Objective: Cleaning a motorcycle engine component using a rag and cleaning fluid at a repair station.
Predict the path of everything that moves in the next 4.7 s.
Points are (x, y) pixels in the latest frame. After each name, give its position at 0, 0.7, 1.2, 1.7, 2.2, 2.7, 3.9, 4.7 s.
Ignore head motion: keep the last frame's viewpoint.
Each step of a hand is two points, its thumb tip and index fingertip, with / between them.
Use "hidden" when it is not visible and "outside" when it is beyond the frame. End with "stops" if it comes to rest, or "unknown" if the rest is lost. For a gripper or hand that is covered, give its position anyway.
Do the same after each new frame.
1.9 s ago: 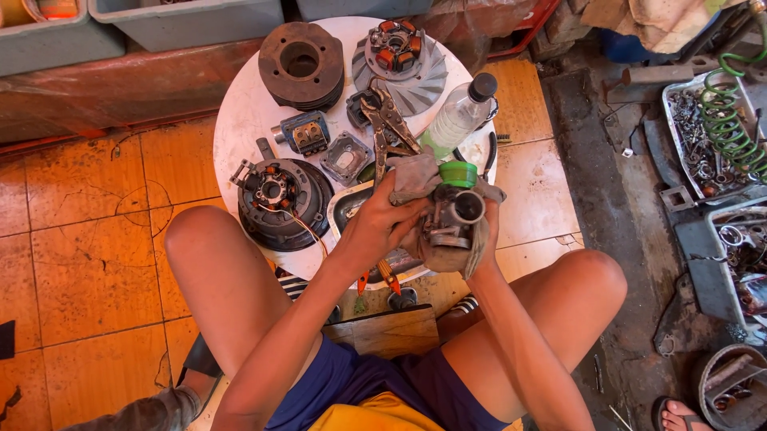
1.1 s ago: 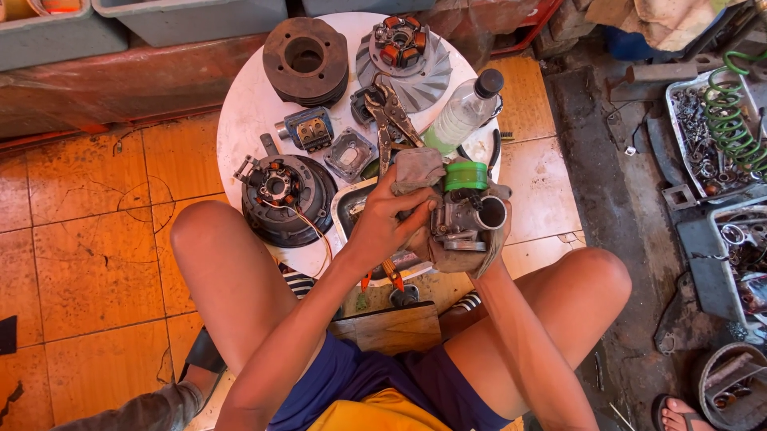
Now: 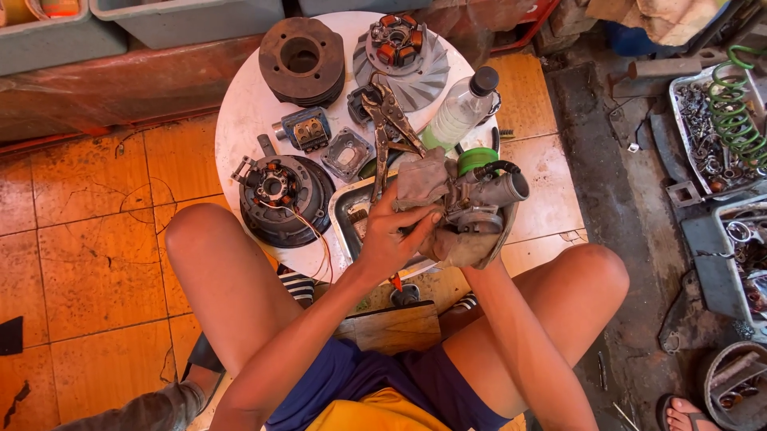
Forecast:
metal carburetor with green cap: (482, 198) (470, 192) (418, 191) (408, 187) (413, 191) (403, 192) (385, 188) (386, 193)
dirty gray-brown rag: (427, 192) (424, 191) (452, 203) (440, 207) (452, 203) (466, 202) (414, 215) (427, 202)
left hand: (436, 215)/(442, 205) (427, 212)/(432, 205) (433, 211)/(421, 166) (410, 198)/(412, 175) (412, 210)/(406, 169) (392, 198)/(400, 175) (384, 187)/(381, 177) (361, 175)/(380, 166)
right hand: (491, 203)/(465, 198) (491, 182)/(468, 179) (442, 199)/(435, 189) (443, 200)/(443, 223) (468, 196)/(451, 207) (469, 184)/(460, 192) (432, 212)/(415, 217) (419, 217)/(421, 225)

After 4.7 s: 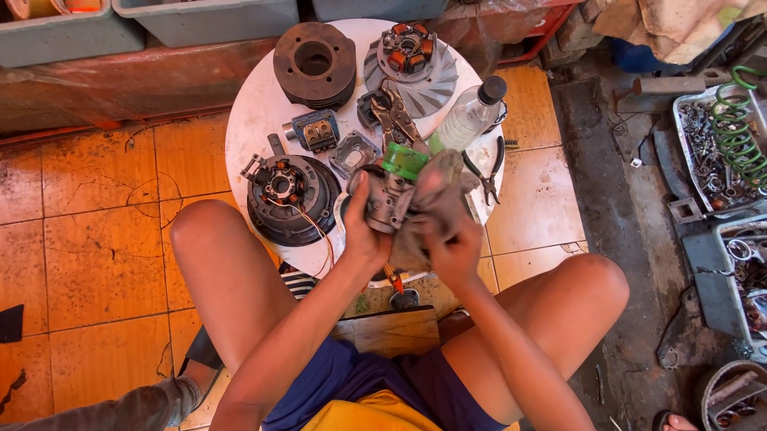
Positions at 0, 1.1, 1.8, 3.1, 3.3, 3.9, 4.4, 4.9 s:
metal carburetor with green cap: (391, 194) (386, 194) (376, 195) (375, 190) (377, 194) (378, 190) stops
dirty gray-brown rag: (431, 204) (424, 207) (412, 209) (412, 189) (414, 200) (414, 205) (415, 187) (419, 178)
left hand: (367, 175)/(386, 167) (375, 173)/(372, 179) (362, 179)/(364, 175) (347, 167)/(367, 171) (351, 171)/(367, 174) (357, 172)/(378, 174) (349, 173)/(376, 172) (345, 172)/(375, 170)
right hand: (423, 218)/(424, 226) (421, 215)/(420, 223) (409, 224)/(403, 225) (393, 214)/(406, 208) (403, 213)/(399, 222) (398, 231)/(393, 221) (394, 223)/(387, 225) (406, 220)/(392, 228)

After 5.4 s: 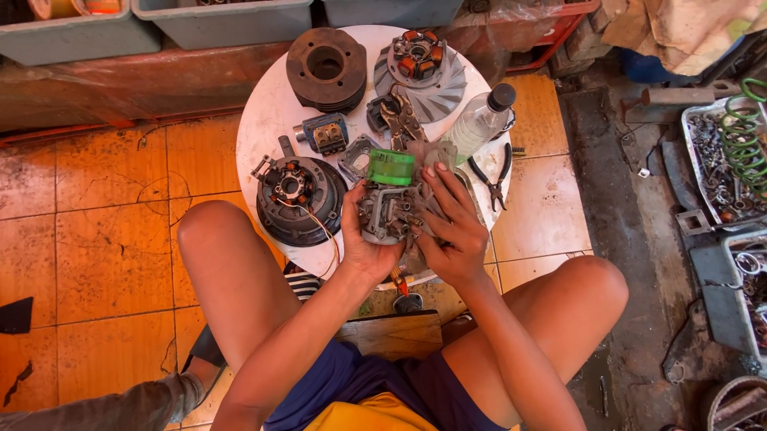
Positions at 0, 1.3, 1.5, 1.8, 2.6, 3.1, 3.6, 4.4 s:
metal carburetor with green cap: (388, 202) (387, 198) (386, 200) (390, 212) (445, 226) (406, 218) (379, 229) (394, 228)
dirty gray-brown rag: (429, 186) (419, 224) (422, 219) (429, 210) (408, 172) (439, 216) (431, 215) (446, 199)
left hand: (359, 189)/(381, 179) (361, 182)/(385, 182) (360, 187)/(380, 184) (365, 194)/(387, 188) (416, 224)/(376, 189) (423, 222)/(408, 194) (367, 194)/(403, 204) (367, 194)/(413, 201)
right hand: (411, 217)/(408, 211) (414, 212)/(410, 202) (423, 211)/(419, 223) (463, 213)/(461, 198) (471, 211)/(436, 189) (460, 228)/(455, 192) (409, 234)/(411, 221) (424, 232)/(421, 228)

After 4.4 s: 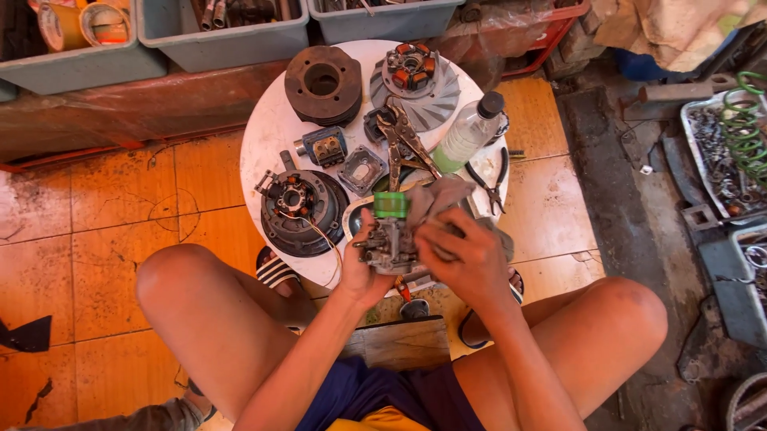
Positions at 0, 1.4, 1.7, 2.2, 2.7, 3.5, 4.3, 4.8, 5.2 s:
metal carburetor with green cap: (389, 236) (383, 214) (372, 207) (365, 206) (379, 221) (379, 219) (375, 219) stops
dirty gray-brown rag: (439, 206) (438, 200) (432, 199) (420, 205) (425, 193) (437, 185) (428, 211) (407, 205) (406, 212)
left hand: (363, 204)/(407, 209) (349, 192)/(389, 186) (328, 182)/(372, 178) (323, 193)/(359, 173) (333, 196)/(385, 183) (331, 201)/(380, 185) (330, 199)/(389, 180) (337, 198)/(384, 187) (345, 195)/(384, 185)
right hand: (419, 238)/(416, 235) (416, 220)/(417, 215) (410, 214)/(413, 211) (404, 213)/(407, 211) (415, 213)/(416, 212) (412, 212)/(415, 211) (441, 194)/(435, 190) (411, 221)/(410, 223) (403, 230)/(397, 232)

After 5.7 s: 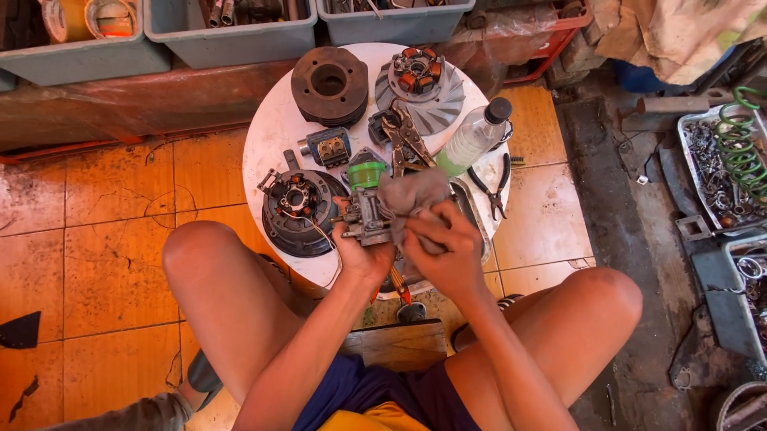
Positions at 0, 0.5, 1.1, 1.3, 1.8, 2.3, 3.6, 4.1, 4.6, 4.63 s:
metal carburetor with green cap: (368, 208) (367, 203) (373, 194) (383, 197) (370, 193) (362, 191) (385, 186) (392, 198) (382, 188) (382, 189)
dirty gray-brown rag: (415, 201) (414, 204) (402, 250) (407, 290) (438, 203) (440, 223) (435, 196) (416, 293) (420, 231) (412, 244)
left hand: (341, 204)/(371, 193) (339, 200)/(363, 187) (335, 185)/(370, 177) (349, 198)/(369, 194) (332, 189)/(363, 173) (331, 187)/(362, 179) (370, 201)/(365, 181) (355, 193)/(368, 182) (354, 191)/(360, 178) (352, 193)/(362, 178)
right hand: (411, 230)/(407, 223) (413, 225)/(410, 219) (390, 235)/(384, 231) (394, 246)/(391, 246) (405, 235)/(398, 232) (455, 238)/(475, 192) (413, 244)/(405, 236) (408, 247)/(406, 243) (402, 246)/(394, 238) (400, 244)/(393, 239)

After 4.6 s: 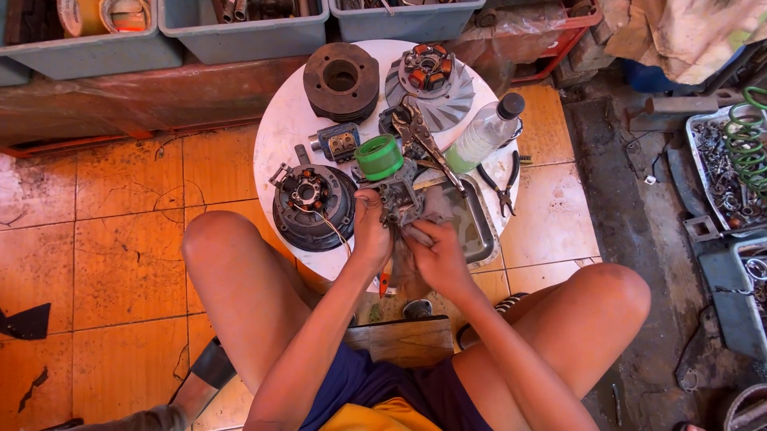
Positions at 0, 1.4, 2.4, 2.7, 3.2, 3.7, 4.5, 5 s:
metal carburetor with green cap: (391, 186) (407, 194) (397, 197) (389, 200) (385, 203) (359, 188) (382, 192) (378, 206)
dirty gray-brown rag: (422, 239) (432, 290) (447, 227) (448, 209) (417, 281) (431, 252) (431, 219) (435, 292)
left hand: (361, 190)/(371, 176) (371, 199)/(385, 181) (384, 196)/(385, 165) (379, 177)/(377, 166) (377, 186)/(383, 175) (316, 163)/(352, 153) (357, 174)/(377, 166) (361, 176)/(372, 160)
right hand: (409, 239)/(403, 235) (427, 246)/(424, 240) (423, 219)/(419, 229) (434, 243)/(426, 240) (417, 234)/(416, 233) (438, 246)/(436, 227) (415, 242)/(417, 223) (422, 264)/(412, 243)

